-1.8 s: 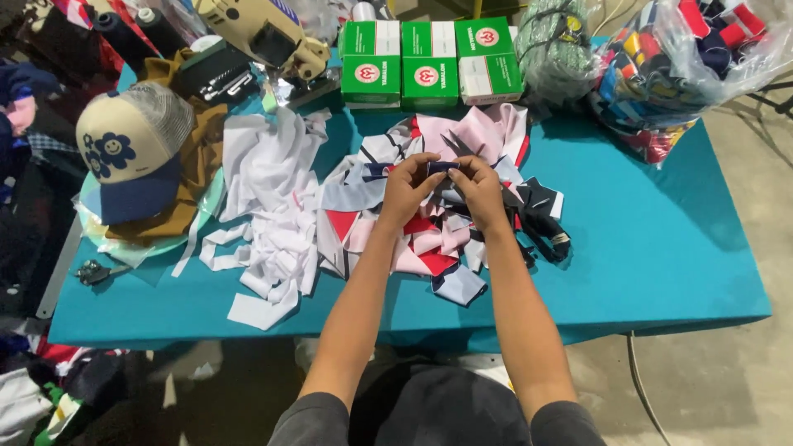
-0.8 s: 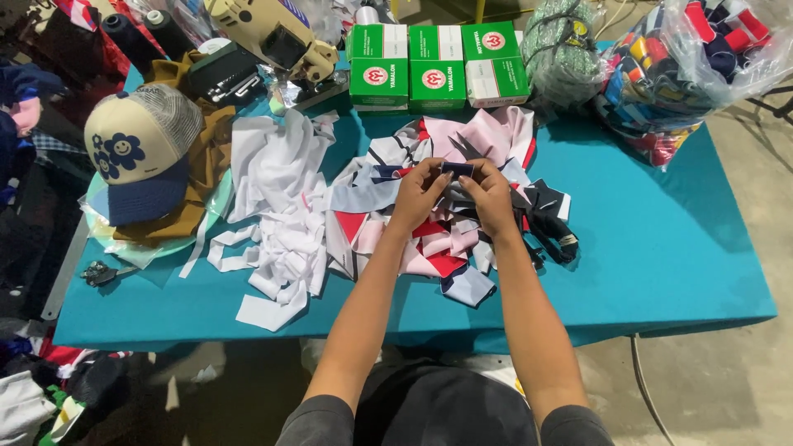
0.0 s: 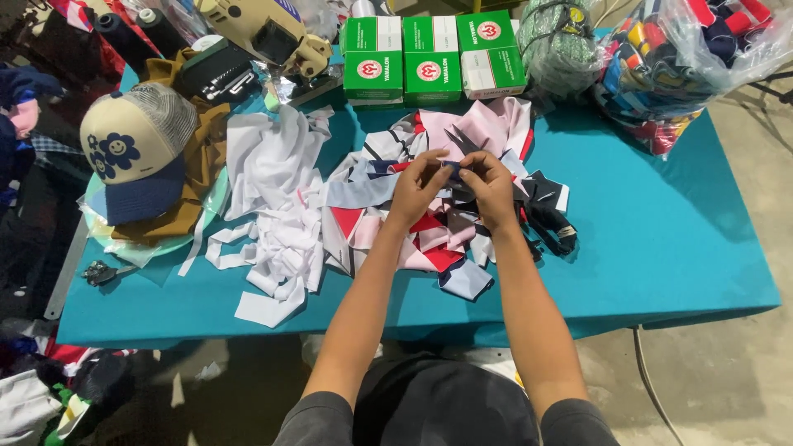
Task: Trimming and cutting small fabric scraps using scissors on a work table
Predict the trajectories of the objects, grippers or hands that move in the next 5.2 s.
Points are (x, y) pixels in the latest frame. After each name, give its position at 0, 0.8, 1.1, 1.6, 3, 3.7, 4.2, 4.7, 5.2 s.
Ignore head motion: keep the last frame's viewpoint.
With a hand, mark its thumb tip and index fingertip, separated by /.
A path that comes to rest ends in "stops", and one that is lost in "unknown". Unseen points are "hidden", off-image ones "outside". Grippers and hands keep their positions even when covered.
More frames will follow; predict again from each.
navy and light blue fabric strip: (451, 171) (474, 164) (472, 162) (507, 175) (453, 177) (455, 172) (457, 182) (453, 168) (451, 171)
left hand: (446, 171)/(450, 158) (448, 172)/(446, 153) (380, 144)/(382, 138) (305, 160)/(323, 157) (436, 163)/(446, 167) (449, 175)/(451, 166) (438, 169)/(450, 165) (447, 171)/(450, 166) (430, 161)/(446, 162)
right hand: (457, 173)/(458, 163) (504, 154)/(505, 152) (551, 149)/(550, 149) (617, 176)/(629, 180) (457, 173)/(458, 167) (453, 177)/(457, 167) (466, 173)/(457, 167) (458, 170)/(458, 159) (457, 173)/(453, 169)

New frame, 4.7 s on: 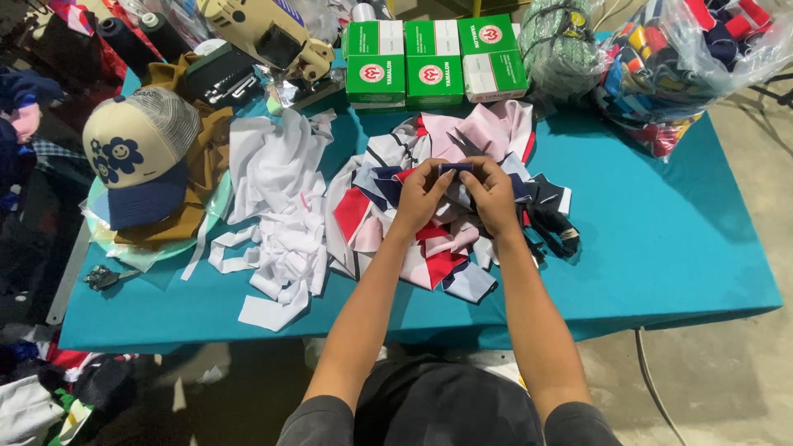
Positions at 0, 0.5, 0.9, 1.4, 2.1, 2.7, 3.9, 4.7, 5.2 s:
navy and light blue fabric strip: (456, 170) (454, 173) (457, 174) (491, 171) (471, 177) (462, 175) (464, 177) (469, 172) (459, 170)
left hand: (450, 173)/(454, 168) (433, 164)/(450, 164) (436, 165)/(452, 165) (461, 188)/(452, 197) (380, 160)/(369, 149) (460, 176)/(457, 169) (455, 180)/(457, 163) (463, 192)/(458, 178) (452, 175)/(449, 170)
right hand: (461, 172)/(461, 161) (460, 175)/(457, 171) (461, 174)/(457, 169) (529, 154)/(528, 151) (537, 152)/(537, 147) (466, 176)/(462, 170) (464, 181)/(468, 167) (475, 175)/(475, 162) (454, 186)/(461, 153)

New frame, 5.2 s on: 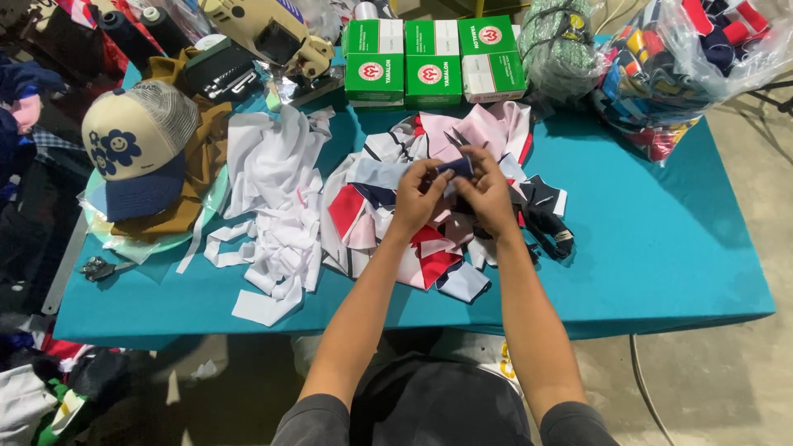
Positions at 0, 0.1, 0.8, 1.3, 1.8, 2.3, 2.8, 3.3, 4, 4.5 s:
navy and light blue fabric strip: (455, 170) (443, 166) (411, 166) (425, 170) (447, 174) (449, 173) (452, 176) (453, 174) (446, 176) (455, 180)
left hand: (447, 175)/(445, 169) (437, 166)/(436, 164) (330, 153)/(334, 157) (382, 156)/(378, 152) (441, 170)/(443, 168) (446, 172)/(448, 168) (446, 177)/(449, 167) (452, 179)/(450, 168) (445, 174)/(443, 170) (444, 173)/(448, 169)
right hand: (449, 186)/(457, 153) (443, 192)/(447, 167) (491, 169)/(499, 179) (518, 153)/(538, 143) (451, 179)/(451, 169) (454, 175)/(452, 168) (460, 176)/(456, 165) (457, 177)/(462, 160) (452, 177)/(450, 178) (458, 182)/(454, 170)

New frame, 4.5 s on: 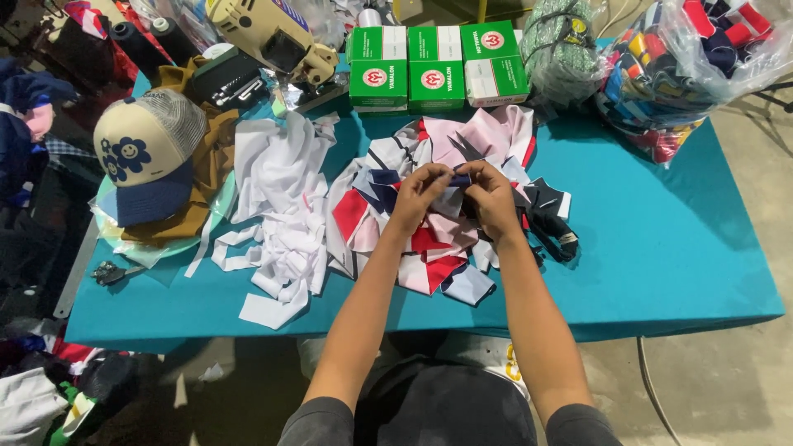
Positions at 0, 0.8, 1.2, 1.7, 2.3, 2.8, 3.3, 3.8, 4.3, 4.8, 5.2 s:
right hand: (461, 183)/(457, 171) (461, 178)/(461, 169) (461, 184)/(458, 171) (465, 182)/(456, 173) (458, 178)/(461, 163) (452, 178)/(445, 169) (448, 184)/(444, 170) (449, 185)/(446, 157) (449, 186)/(450, 176) stops

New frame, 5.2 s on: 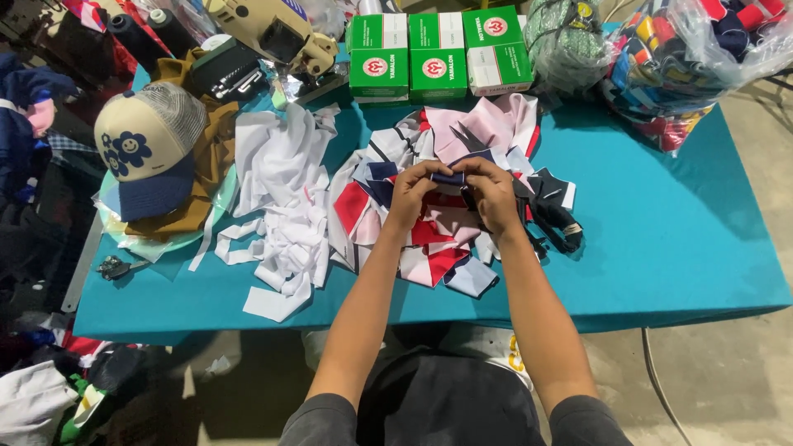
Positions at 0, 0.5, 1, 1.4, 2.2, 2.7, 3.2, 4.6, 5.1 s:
navy and light blue fabric strip: (449, 180) (450, 172) (417, 160) (426, 160) (451, 168) stops
left hand: (440, 177)/(452, 170) (449, 175)/(452, 156) (383, 148)/(378, 136) (362, 143)/(355, 136) (445, 172)/(447, 146) (445, 175)/(443, 149) (445, 175)/(446, 158) (452, 178)/(452, 164) (446, 176)/(452, 165)
right hand: (464, 172)/(455, 166) (455, 177)/(456, 149) (452, 181)/(456, 167) (482, 171)/(489, 183) (460, 174)/(462, 162) (463, 170)/(463, 161) (448, 178)/(458, 145) (460, 173)/(470, 159) (453, 175)/(455, 156)

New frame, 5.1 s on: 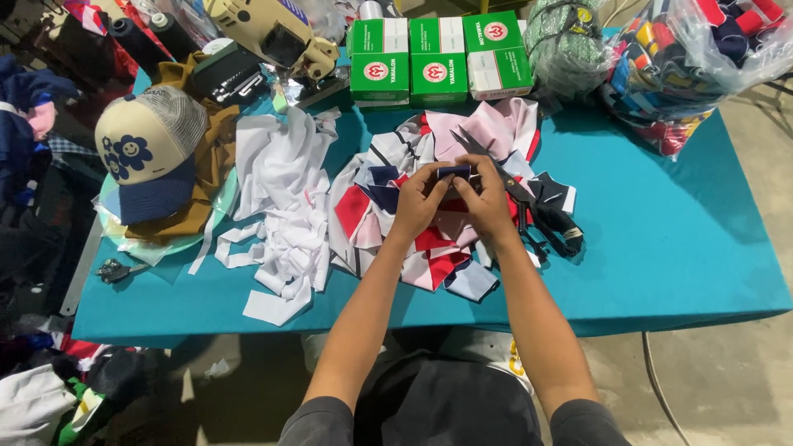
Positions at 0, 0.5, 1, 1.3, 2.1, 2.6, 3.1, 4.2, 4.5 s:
navy and light blue fabric strip: (454, 172) (485, 164) (502, 161) (455, 183) (456, 174) (455, 165) (448, 181) (445, 171) (447, 171)
left hand: (447, 179)/(453, 168) (457, 185)/(447, 151) (443, 173)/(441, 156) (446, 177)/(450, 160) (436, 169)/(451, 165) (445, 168)/(448, 167) stops
right hand: (454, 179)/(456, 159) (510, 155)/(513, 152) (509, 160)/(515, 153) (464, 188)/(457, 171) (466, 173)/(465, 154) (464, 170)/(460, 155) (458, 177)/(455, 169) stops

